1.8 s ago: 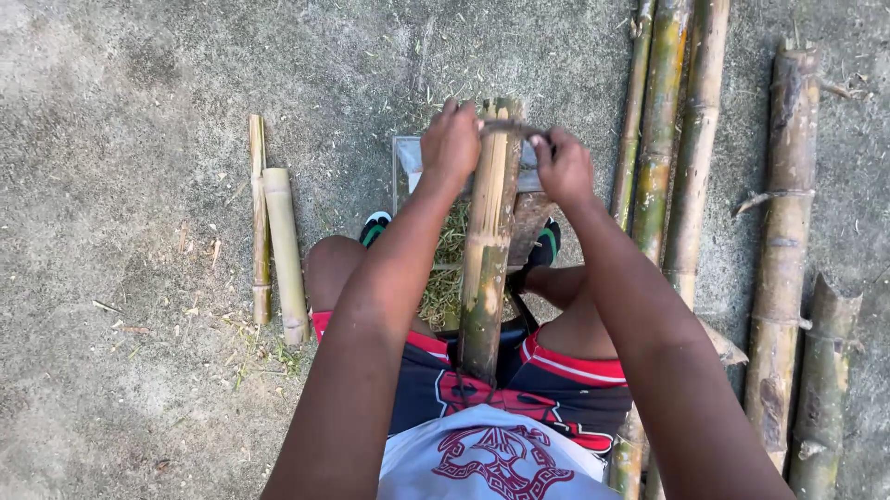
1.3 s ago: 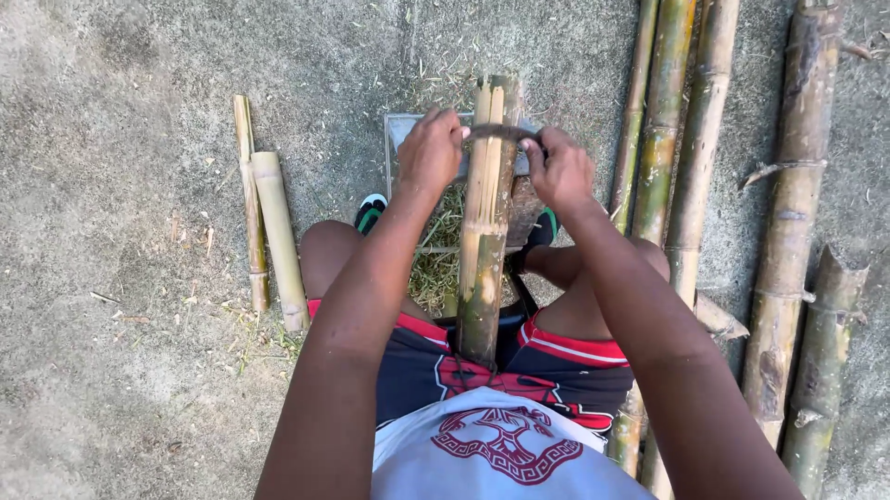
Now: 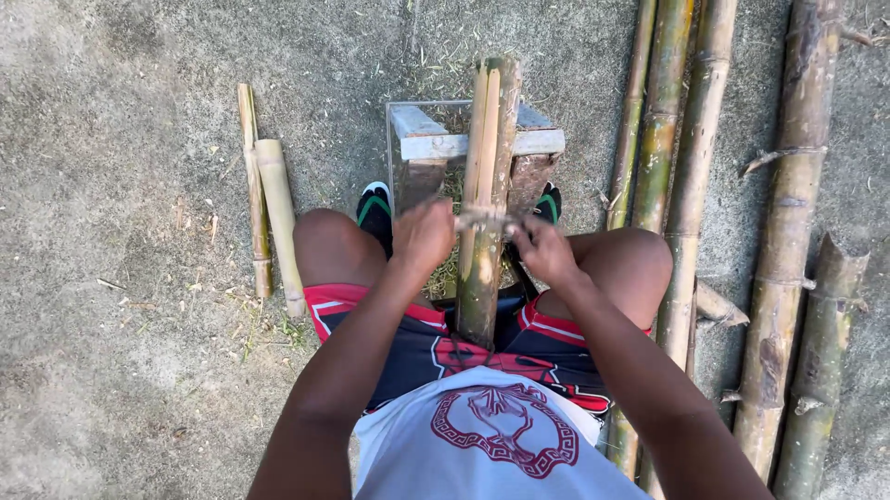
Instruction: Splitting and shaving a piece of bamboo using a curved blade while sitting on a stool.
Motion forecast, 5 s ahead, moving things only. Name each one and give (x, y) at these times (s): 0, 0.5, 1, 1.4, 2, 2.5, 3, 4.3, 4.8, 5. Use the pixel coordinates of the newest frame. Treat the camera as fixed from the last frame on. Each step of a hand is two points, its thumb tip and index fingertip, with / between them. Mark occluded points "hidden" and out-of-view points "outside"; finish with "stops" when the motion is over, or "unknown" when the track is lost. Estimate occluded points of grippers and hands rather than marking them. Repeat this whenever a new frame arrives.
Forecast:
curved metal blade: (488, 219) (503, 139) (500, 150) (508, 50) (494, 206) (513, 77) (508, 186) (485, 231) (480, 257) (481, 280)
left hand: (447, 223)/(445, 213) (465, 132)/(456, 139) (462, 152)/(457, 148) (475, 48)/(464, 56) (459, 207)/(450, 212) (475, 75)/(470, 79) (477, 179)/(470, 173) (452, 231)/(445, 232) (447, 254)/(439, 257) (452, 285)/(445, 284)
right hand: (514, 224)/(518, 218) (529, 149)/(540, 157) (529, 160)/(538, 160) (534, 60)/(546, 73) (525, 213)/(531, 217) (537, 94)/(548, 109) (534, 202)/(550, 215) (512, 243)/(520, 250) (505, 266)/(518, 270) (506, 289)/(519, 288)

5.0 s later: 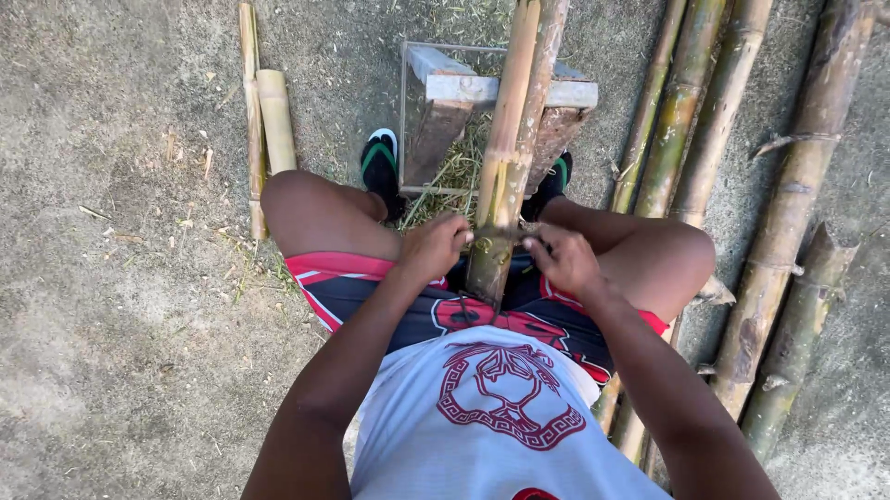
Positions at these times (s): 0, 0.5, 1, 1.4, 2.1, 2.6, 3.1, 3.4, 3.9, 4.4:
curved metal blade: (501, 233) (504, 183) (514, 157) (505, 223) (496, 235) (515, 145) (505, 203) (512, 168) (513, 150) (509, 191)
left hand: (470, 236)/(462, 235) (472, 176)/(460, 176) (481, 160)/(471, 161) (470, 218)/(460, 217) (464, 234)/(459, 231) (482, 140)/(474, 140) (469, 204)/(465, 202) (478, 165)/(471, 164) (477, 149)/(470, 149) (471, 191)/(468, 191)
right hand: (526, 245)/(538, 245) (527, 196)/(539, 202) (539, 177)/(550, 181) (531, 230)/(542, 234) (521, 245)/(535, 249) (541, 161)/(548, 164) (531, 213)/(540, 216) (536, 185)/(549, 196) (536, 169)/(547, 174) (537, 200)/(542, 203)

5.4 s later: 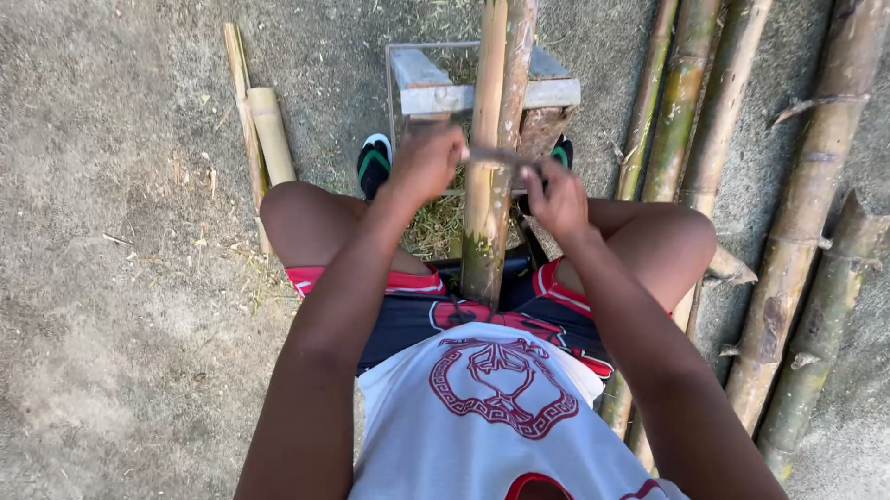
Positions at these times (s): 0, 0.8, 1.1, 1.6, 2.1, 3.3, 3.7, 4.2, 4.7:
curved metal blade: (501, 157) (503, 177) (504, 171) (496, 224) (492, 231) (508, 164) (508, 147) (503, 198) (502, 236)
left hand: (462, 150)/(457, 155) (469, 170)/(465, 167) (469, 174)/(466, 178) (462, 227)/(457, 224) (458, 233)/(453, 230) (475, 155)/(471, 152) (473, 142)/(469, 141) (470, 198)/(469, 198) (471, 233)/(462, 233)
right hand: (526, 170)/(532, 176) (527, 194)/(532, 194) (533, 185)/(539, 192) (524, 230)/(533, 233) (520, 237)/(531, 239) (527, 181)/(528, 184) (534, 167)/(529, 173) (529, 201)/(531, 214) (527, 244)/(534, 244)

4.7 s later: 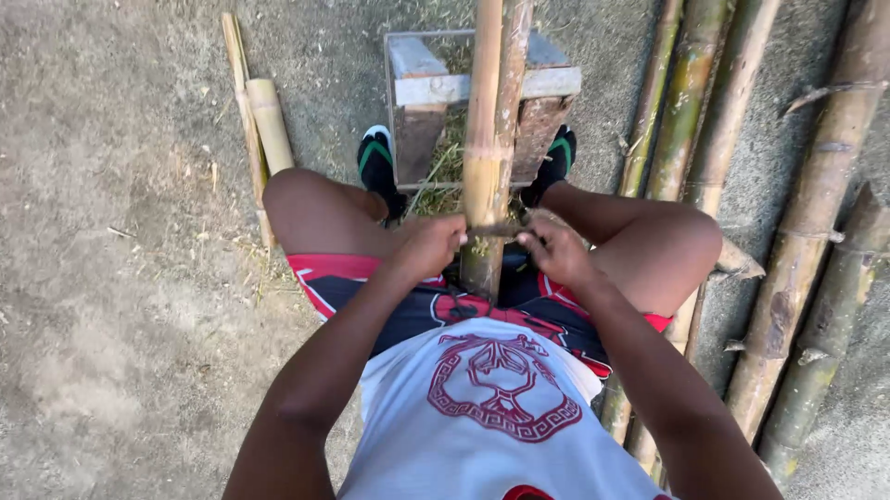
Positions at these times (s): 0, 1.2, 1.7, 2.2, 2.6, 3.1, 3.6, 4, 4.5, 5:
curved metal blade: (496, 231) (488, 234) (496, 157) (499, 162) (493, 232) (513, 23) (512, 29) (495, 187) (518, 15) (509, 41)
left hand: (464, 228)/(455, 228) (457, 241)/(447, 240) (457, 159)/(457, 159) (460, 167)/(459, 169) (462, 237)/(458, 236) (476, 15)/(465, 18) (473, 22)/(463, 32) (462, 183)/(452, 191) (468, 22)/(474, 20) (459, 45)/(452, 62)
right hand: (522, 238)/(529, 238) (516, 238)/(525, 239) (518, 168)/(516, 163) (526, 173)/(532, 176) (521, 238)/(529, 239) (537, 39)/(545, 50) (540, 39)/(545, 60) (521, 190)/(528, 194) (544, 23)/(553, 39) (534, 45)/(548, 55)

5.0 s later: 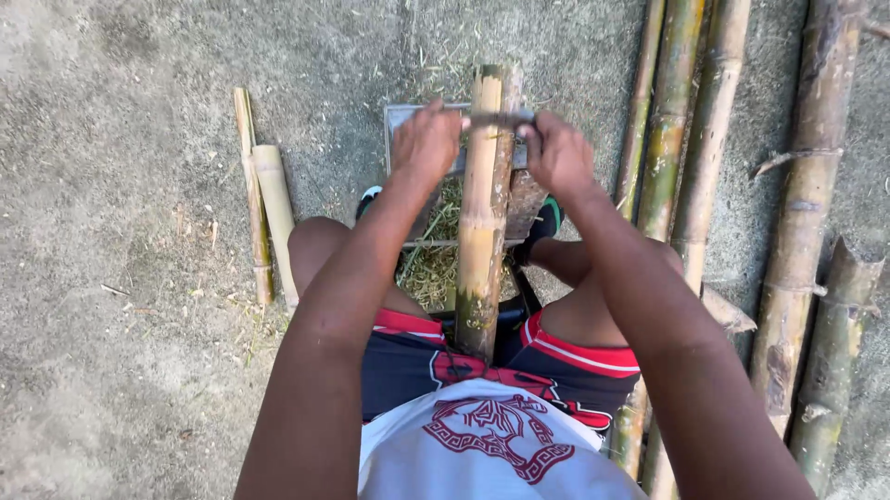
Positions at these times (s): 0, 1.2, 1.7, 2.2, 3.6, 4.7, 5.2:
curved metal blade: (501, 119) (481, 275) (505, 87) (502, 134) (512, 79) (507, 119) (505, 61)
left hand: (455, 122)/(448, 136) (449, 268)/(440, 270) (466, 79)/(465, 74) (463, 126)/(461, 122) (475, 67)/(468, 68) (467, 109)/(472, 109) (472, 57)/(460, 63)
right hand: (523, 124)/(537, 132) (503, 281)/(517, 285) (524, 106)/(532, 118) (528, 146)/(532, 163) (535, 91)/(547, 103) (535, 125)/(528, 140) (530, 71)/(545, 87)

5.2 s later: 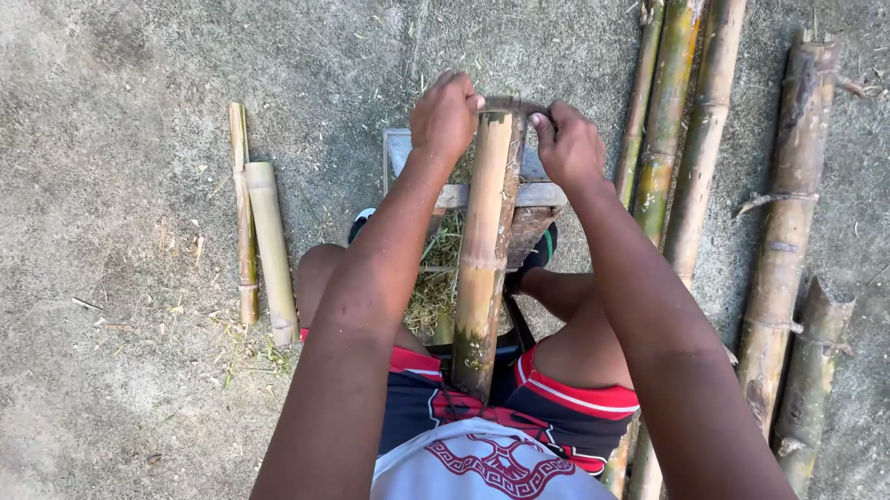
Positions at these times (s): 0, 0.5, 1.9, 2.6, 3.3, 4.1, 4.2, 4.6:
curved metal blade: (512, 104) (507, 186) (518, 135) (514, 111) (523, 114) (512, 143) (510, 164) (496, 280)
left hand: (478, 98)/(466, 103) (473, 172)/(464, 175) (477, 123)/(472, 130) (484, 103)/(471, 102) (493, 107)/(481, 107) (476, 134)/(470, 129) (480, 157)/(468, 153) (469, 278)/(458, 278)
right hand: (535, 116)/(549, 131) (532, 196)/(541, 198) (543, 146)/(550, 165) (534, 129)/(550, 139) (548, 130)/(555, 147) (539, 159)/(545, 169) (535, 179)/(543, 187) (521, 288)/(529, 290)

